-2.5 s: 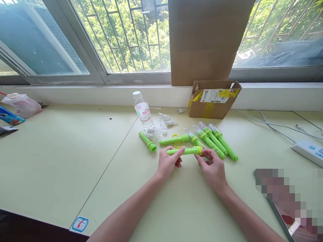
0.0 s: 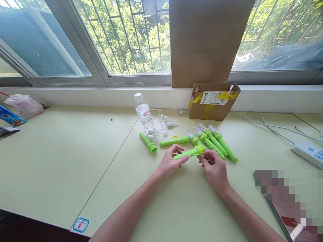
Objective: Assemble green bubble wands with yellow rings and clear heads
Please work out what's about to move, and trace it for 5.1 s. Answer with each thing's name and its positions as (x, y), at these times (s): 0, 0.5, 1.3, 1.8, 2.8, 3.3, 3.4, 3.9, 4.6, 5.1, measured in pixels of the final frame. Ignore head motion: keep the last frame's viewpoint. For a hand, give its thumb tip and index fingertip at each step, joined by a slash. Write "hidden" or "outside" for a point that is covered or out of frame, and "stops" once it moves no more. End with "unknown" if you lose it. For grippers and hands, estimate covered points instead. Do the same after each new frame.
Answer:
left hand: (190, 157)/(185, 155) (188, 154)/(185, 155) (189, 157)/(183, 152) (188, 153)/(182, 153) (189, 154)/(184, 157) (187, 151)/(183, 159) (186, 150)/(183, 160) (191, 156)/(184, 154) (188, 151)/(185, 158) (187, 151)/(182, 162)

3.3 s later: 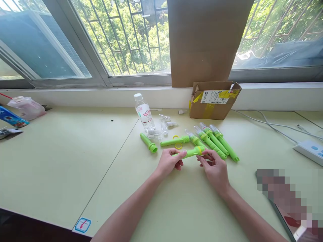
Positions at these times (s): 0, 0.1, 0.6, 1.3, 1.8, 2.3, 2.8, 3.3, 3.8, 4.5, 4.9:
left hand: (187, 151)/(183, 159) (187, 150)/(183, 160) (192, 156)/(184, 154) (188, 151)/(185, 158) (187, 151)/(182, 162) (194, 161)/(186, 155) (191, 155)/(185, 156) (191, 157)/(185, 156) (189, 154)/(182, 153) (187, 151)/(181, 154) (190, 155)/(183, 154)

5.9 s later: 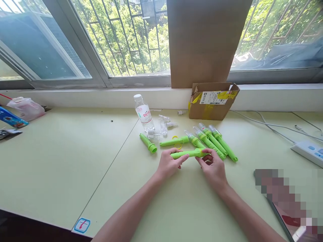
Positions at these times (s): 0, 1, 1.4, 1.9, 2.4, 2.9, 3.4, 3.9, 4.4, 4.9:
green wand handle: (188, 154) (188, 154) (187, 153) (187, 153) (187, 153) (189, 158) (180, 149) (179, 147) (178, 147) (171, 146)
yellow ring: (200, 153) (199, 153) (198, 151) (200, 151) (199, 152) (197, 152) (185, 143) (182, 141) (180, 139) (172, 138)
left hand: (189, 156)/(185, 156) (187, 153)/(183, 163) (185, 149)/(184, 162) (188, 155)/(182, 153) (186, 150)/(180, 156) (190, 163)/(186, 164) (180, 154)/(179, 154) (181, 152)/(179, 153) (180, 150)/(178, 152) (176, 147)/(174, 150)
right hand: (196, 156)/(201, 153) (198, 157)/(200, 154) (198, 156)/(201, 153) (197, 156)/(200, 152) (199, 157)/(200, 151) (199, 159)/(199, 151) (200, 158)/(200, 160) (196, 153)/(202, 165) (197, 136)/(192, 141) (180, 127)/(179, 128)

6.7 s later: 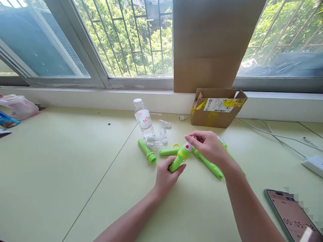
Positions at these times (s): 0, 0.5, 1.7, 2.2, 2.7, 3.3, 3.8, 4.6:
green wand handle: (178, 161) (178, 161) (170, 159) (171, 157) (174, 158) (182, 166) (185, 176) (186, 170)
yellow ring: (183, 155) (183, 155) (171, 152) (172, 149) (176, 151) (189, 160) (194, 172) (196, 169)
small white light insert: (188, 147) (189, 145) (171, 137) (173, 136) (179, 138) (198, 149) (204, 165) (206, 168)
clear plastic wand head: (164, 135) (164, 135) (184, 130) hidden hidden (212, 147) (207, 165) (209, 169)
left hand: (184, 165)/(181, 165) (183, 164)/(179, 170) (174, 159)/(174, 164) (175, 158)/(175, 163) (179, 160)/(176, 166) (188, 169)/(186, 170) (189, 179)/(190, 173) (187, 174)/(185, 163)
right hand: (187, 138)/(187, 145) (189, 140)/(193, 148) (186, 135)/(182, 127) (184, 160)/(180, 158) (183, 165)/(186, 173) (214, 141)/(218, 155) (196, 162)/(197, 167) (203, 168)/(201, 168)

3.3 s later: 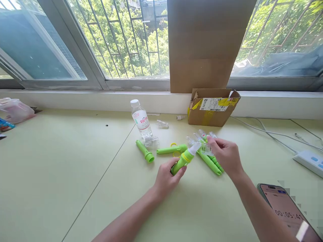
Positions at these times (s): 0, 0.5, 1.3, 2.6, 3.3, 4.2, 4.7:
green wand handle: (180, 164) (182, 174) (183, 168) (176, 159) (176, 164) (175, 175) (174, 172)
yellow ring: (186, 158) (191, 170) (193, 167) (188, 164) (189, 166) (184, 176) (183, 173)
small white light insert: (195, 148) (201, 163) (203, 166) (199, 169) (198, 167) (196, 176) (193, 175)
clear plastic wand head: (207, 145) (203, 162) (205, 166) (203, 170) (202, 169) (199, 177) (196, 176)
left hand: (185, 167)/(184, 168) (186, 177)/(187, 171) (185, 172)/(182, 162) (172, 157)/(165, 150) (174, 158)/(169, 160) (179, 181)/(166, 184) (168, 171)/(165, 175)
right hand: (209, 139)/(213, 153) (193, 160)/(193, 164) (200, 165)/(198, 165) (193, 170)/(195, 159) (200, 160)/(196, 159) (190, 183)/(187, 171) (191, 177)/(184, 167)

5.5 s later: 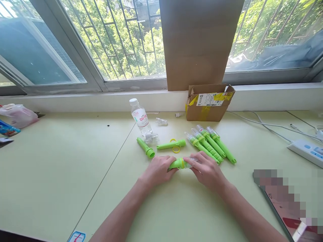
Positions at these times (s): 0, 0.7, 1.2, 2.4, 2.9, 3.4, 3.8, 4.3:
small white light insert: (191, 163) (193, 163) (190, 164) (190, 166) (194, 169) (188, 171) (189, 165) (192, 168)
clear plastic wand head: (193, 163) (196, 163) (193, 164) (192, 166) (197, 170) (190, 171) (192, 165) (195, 170)
left hand: (175, 168)/(174, 165) (177, 165)/(176, 164) (169, 167)/(169, 169) (169, 165)/(169, 166) (165, 162)/(168, 165) (165, 168)/(167, 171) (168, 169)/(168, 172) (165, 164)/(168, 166)
right hand: (194, 164)/(184, 160) (192, 165)/(187, 158) (192, 163)/(184, 159) (190, 166)/(184, 159) (186, 171)/(185, 166) (185, 173)/(183, 165) (190, 167)/(181, 163) (185, 171)/(182, 161)

